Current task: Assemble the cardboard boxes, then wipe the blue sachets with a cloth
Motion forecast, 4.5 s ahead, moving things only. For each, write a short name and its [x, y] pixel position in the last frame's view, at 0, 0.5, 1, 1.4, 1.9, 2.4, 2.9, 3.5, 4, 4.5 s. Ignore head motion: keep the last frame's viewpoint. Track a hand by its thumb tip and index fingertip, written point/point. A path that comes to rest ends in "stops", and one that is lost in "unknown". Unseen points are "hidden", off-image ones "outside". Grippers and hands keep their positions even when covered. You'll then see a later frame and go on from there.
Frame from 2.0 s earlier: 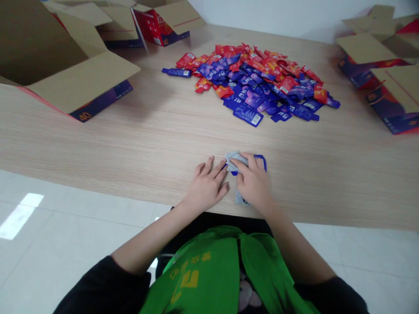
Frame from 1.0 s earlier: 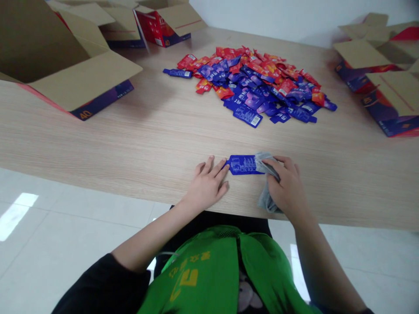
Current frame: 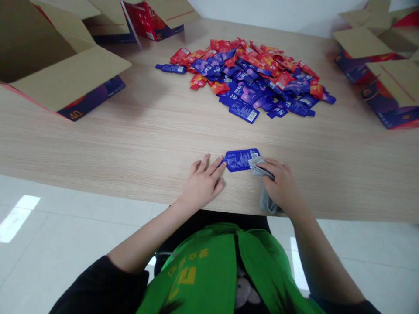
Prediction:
grey cloth: [266, 181] [234, 171] [261, 175] [255, 169] [239, 170] [263, 178] [232, 173] [257, 178] [246, 171] [256, 173]
right hand: [267, 176]/[256, 166] [240, 166]/[230, 155] [264, 165]/[257, 155] [260, 162]/[251, 149] [243, 170]/[234, 157] [268, 172]/[261, 159] [236, 174]/[226, 161] [261, 175]/[252, 160] [252, 168]/[242, 154] [261, 171]/[252, 158]

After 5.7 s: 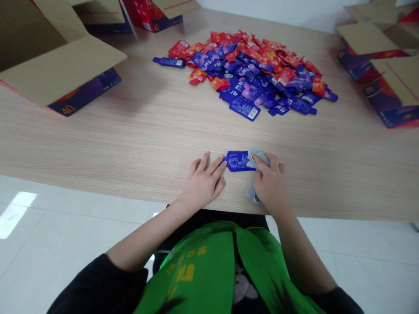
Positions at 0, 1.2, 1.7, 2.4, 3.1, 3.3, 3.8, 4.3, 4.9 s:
blue sachet: [242, 160] [241, 160] [239, 162] [233, 166] [239, 161] [239, 162] [236, 162] stops
grey cloth: [255, 174] [253, 169] [260, 180] [268, 193] [276, 181] [262, 172] [263, 174] [260, 173] [259, 172]
left hand: [221, 178]/[226, 163] [220, 178]/[226, 163] [221, 175]/[221, 160] [223, 168]/[235, 156] [237, 181]/[243, 159] [240, 184]/[240, 159] [238, 179]/[240, 160] stops
right hand: [260, 170]/[251, 157] [259, 167]/[250, 154] [263, 174]/[253, 161] [266, 180]/[257, 167] [274, 168]/[271, 152] [268, 164]/[260, 148] [266, 165]/[254, 156] [262, 168]/[250, 157] [262, 167]/[249, 155]

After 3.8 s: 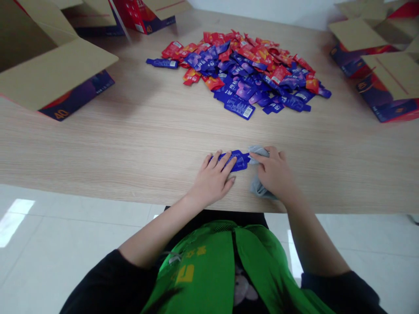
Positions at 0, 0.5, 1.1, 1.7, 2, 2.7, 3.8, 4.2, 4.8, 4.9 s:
blue sachet: [232, 161] [232, 160] [232, 161] [232, 161] [232, 162] [231, 161] [222, 158] [226, 160] [226, 159] [229, 160]
grey cloth: [259, 172] [256, 171] [255, 170] [260, 175] [259, 175] [253, 172] [263, 179] [262, 178] [224, 156] [216, 159]
right hand: [262, 163]/[250, 154] [258, 166]/[246, 155] [258, 165]/[245, 154] [262, 170]/[248, 157] [263, 166]/[248, 154] [259, 166]/[247, 153] [265, 168]/[256, 156] [264, 167]/[256, 155] [231, 155]/[220, 141] [220, 159]/[212, 147]

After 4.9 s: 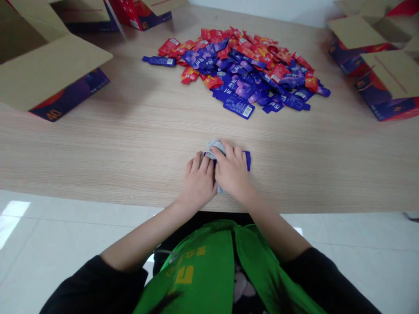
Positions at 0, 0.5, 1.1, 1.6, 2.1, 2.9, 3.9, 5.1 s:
grey cloth: [216, 160] [242, 164] [219, 165] [249, 170] [217, 166] [249, 171] [250, 169] [253, 168]
right hand: [220, 160]/[211, 148] [243, 163]/[240, 148] [222, 164]/[215, 150] [251, 165]/[248, 151] [222, 161]/[214, 148] [252, 164]/[249, 151] [253, 166]/[248, 151] [257, 164]/[251, 147]

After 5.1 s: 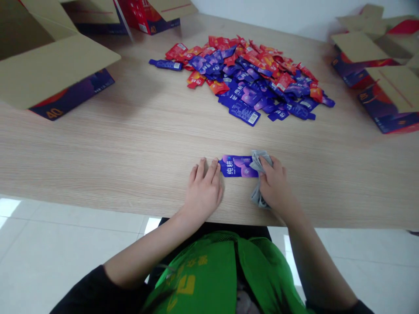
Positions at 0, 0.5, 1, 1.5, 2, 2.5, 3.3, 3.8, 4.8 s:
grey cloth: [259, 177] [224, 168] [253, 175] [221, 167] [247, 172] [241, 169] [254, 178] [227, 177] [241, 176]
right hand: [263, 173]/[257, 155] [226, 170]/[221, 155] [258, 174]/[256, 158] [227, 167]/[221, 152] [252, 171]/[248, 155] [246, 166]/[238, 150] [258, 176]/[254, 160] [235, 175]/[226, 158] [248, 174]/[237, 160]

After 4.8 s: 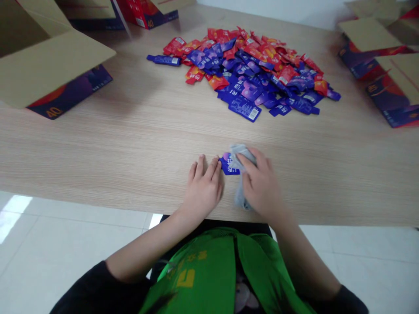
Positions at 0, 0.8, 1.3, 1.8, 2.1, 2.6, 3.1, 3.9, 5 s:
blue sachet: [236, 164] [240, 162] [246, 159] [242, 158] [235, 160] [237, 159] [241, 163] stops
grey cloth: [240, 173] [267, 182] [284, 184] [277, 182] [236, 162] [247, 164] [252, 171] [264, 178] [266, 177]
left hand: [219, 180]/[220, 164] [228, 168]/[223, 163] [238, 166]/[238, 160] [230, 173]/[230, 159] [223, 178]/[224, 162] [223, 177]/[225, 161] stops
right hand: [248, 171]/[237, 157] [271, 175]/[262, 161] [285, 176]/[279, 163] [280, 173]/[273, 160] [243, 162]/[233, 148] [252, 164]/[244, 148] [256, 168]/[246, 151] [268, 174]/[261, 160] [272, 170]/[264, 154]

